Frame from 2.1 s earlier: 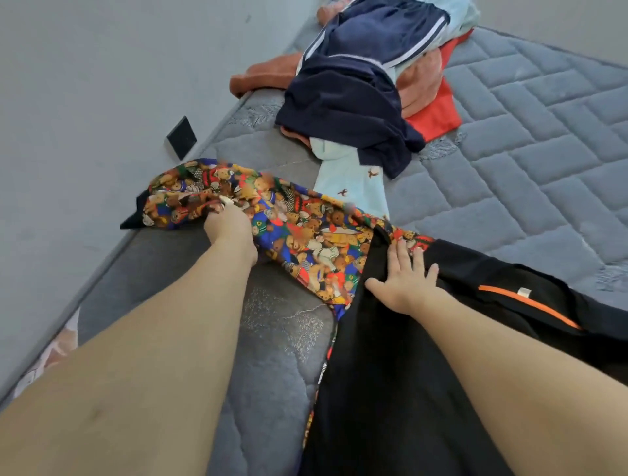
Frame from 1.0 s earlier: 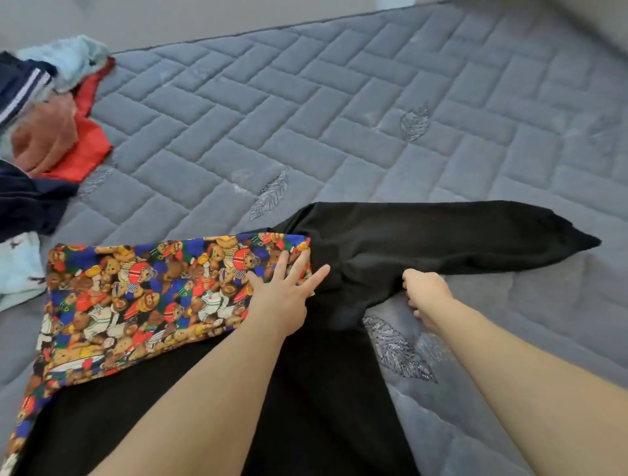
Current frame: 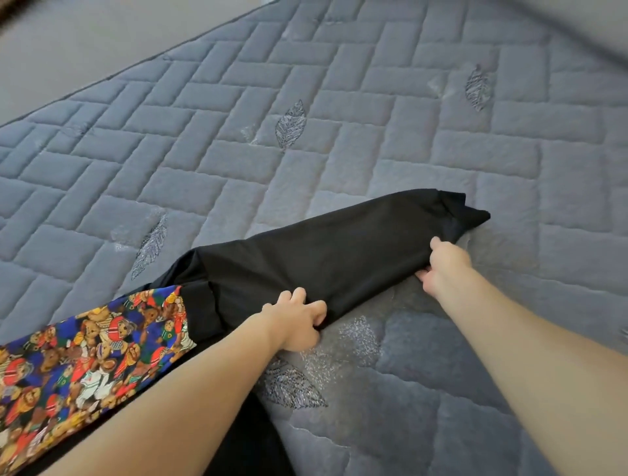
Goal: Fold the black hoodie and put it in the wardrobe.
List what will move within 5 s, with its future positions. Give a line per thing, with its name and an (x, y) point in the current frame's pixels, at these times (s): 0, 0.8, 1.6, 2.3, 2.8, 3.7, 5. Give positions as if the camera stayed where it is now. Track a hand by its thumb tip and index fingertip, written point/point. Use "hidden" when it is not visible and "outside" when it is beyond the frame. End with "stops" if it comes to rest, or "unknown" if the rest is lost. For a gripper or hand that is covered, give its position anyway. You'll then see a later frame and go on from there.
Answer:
black hoodie with teddy bear print: (186, 358) (189, 409) outside (96, 440) (69, 437) (95, 442) hidden
left hand: (312, 331)/(315, 324) (238, 288)/(241, 306) outside (49, 420)/(22, 358) (25, 405)/(17, 350) (47, 446)/(35, 373) unknown
right hand: (429, 245)/(427, 245) (298, 295)/(291, 272) (47, 399)/(88, 336) (110, 340)/(132, 301) (128, 336)/(142, 299) (121, 334)/(134, 299) unknown

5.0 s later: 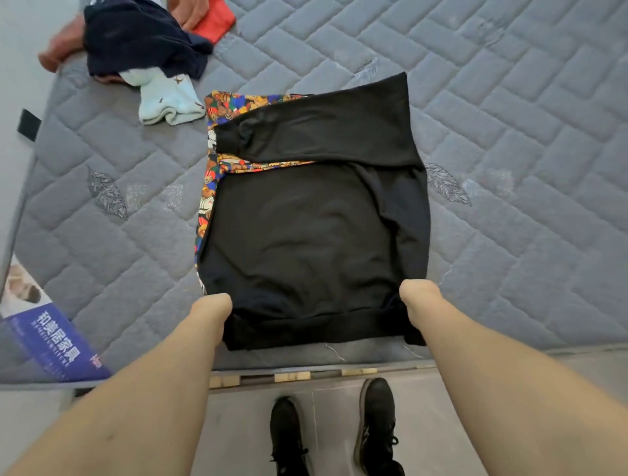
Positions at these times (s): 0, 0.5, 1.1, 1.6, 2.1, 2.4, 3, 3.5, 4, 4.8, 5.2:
black hoodie with teddy bear print: hidden (330, 124) (316, 145) (319, 150) (291, 146) (272, 145) (269, 149) (303, 130) outside (416, 180) (393, 172)

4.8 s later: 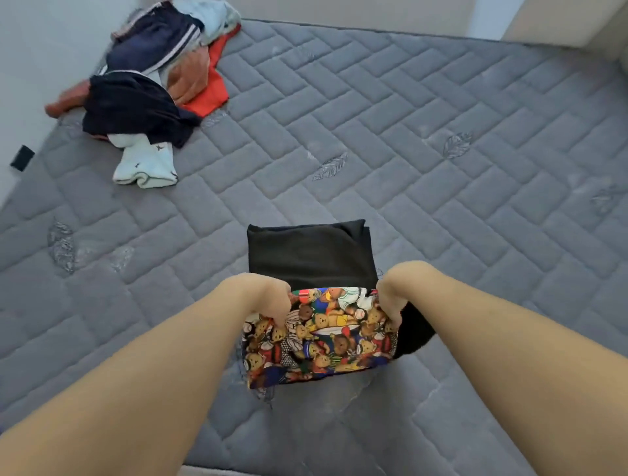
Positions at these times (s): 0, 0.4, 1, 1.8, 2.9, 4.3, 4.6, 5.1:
black hoodie with teddy bear print: (324, 304) (323, 286) (323, 296) (321, 293) (319, 299) hidden hidden hidden
left hand: (281, 323)/(285, 304) (268, 234)/(267, 234) (279, 224)/(274, 237) (281, 223)/(273, 227) (289, 240)/(288, 236) unknown
right hand: (397, 325)/(391, 302) (349, 229)/(352, 224) (332, 222)/(340, 228) (335, 226)/(338, 209) (340, 252)/(344, 243) unknown

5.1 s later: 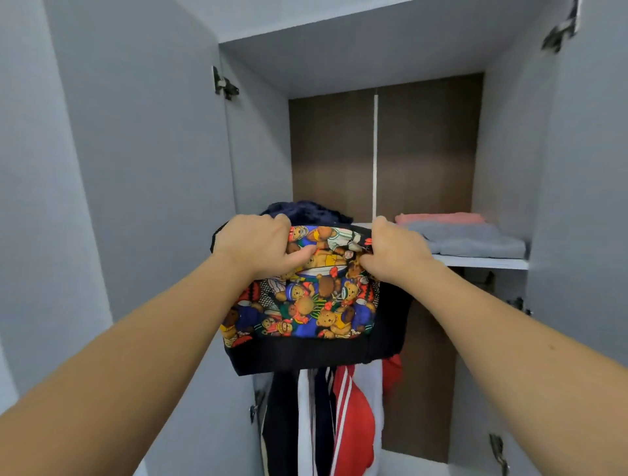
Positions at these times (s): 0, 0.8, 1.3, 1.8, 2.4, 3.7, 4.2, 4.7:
black hoodie with teddy bear print: (309, 297) (349, 150) (329, 162) (333, 167) (320, 194) (316, 190) stops
left hand: (314, 245)/(276, 238) (318, 117)/(321, 112) (320, 128)/(319, 124) (327, 135)/(324, 130) (320, 198)/(316, 188) (316, 176)/(310, 165) (305, 173)/(298, 153) (246, 183)/(239, 152)
right hand: (362, 251)/(375, 235) (383, 145)/(392, 127) (367, 150)/(371, 141) (363, 150)/(370, 150) (338, 197)/(338, 185) (333, 187)/(340, 172) (326, 188)/(332, 168) (277, 206)/(285, 179)

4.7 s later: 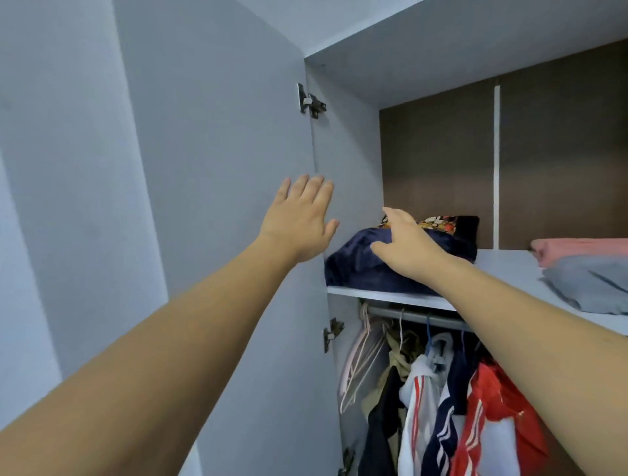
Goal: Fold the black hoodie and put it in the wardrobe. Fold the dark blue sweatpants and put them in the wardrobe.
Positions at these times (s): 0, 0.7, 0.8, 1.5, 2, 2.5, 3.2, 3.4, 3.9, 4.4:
left hand: (335, 217)/(326, 178) outside outside unknown
right hand: (374, 244)/(384, 207) (159, 347)/(175, 259) (33, 420)/(69, 286) unknown

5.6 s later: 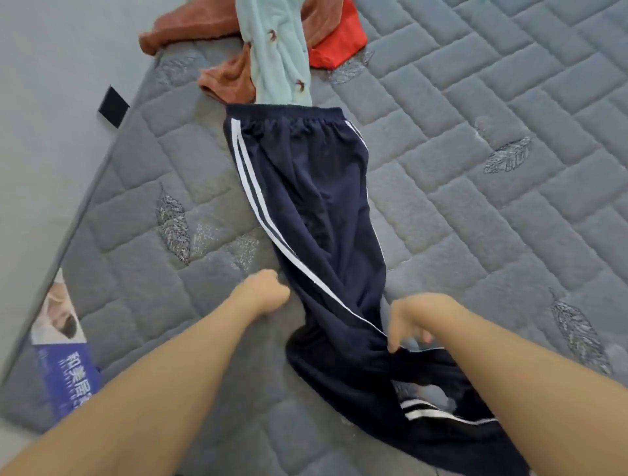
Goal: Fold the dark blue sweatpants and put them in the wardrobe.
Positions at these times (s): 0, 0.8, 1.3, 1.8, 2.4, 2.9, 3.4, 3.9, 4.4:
dark blue sweatpants with white stripes: (329, 265) (329, 265) (485, 308) outside outside outside (614, 324) (572, 301) (452, 269)
left hand: (277, 293)/(276, 295) (341, 183)/(321, 168) (397, 199)/(403, 197) outside (589, 238)/(561, 241) (444, 298)/(427, 296) (422, 322)/(401, 323) (360, 315)/(345, 309) (232, 231)/(223, 238)
right hand: (391, 349)/(400, 329) (413, 262)/(426, 235) (424, 296)/(418, 289) outside outside (513, 303)/(516, 266) (499, 243)/(494, 234) (403, 252)/(399, 255) (418, 202)/(418, 186)

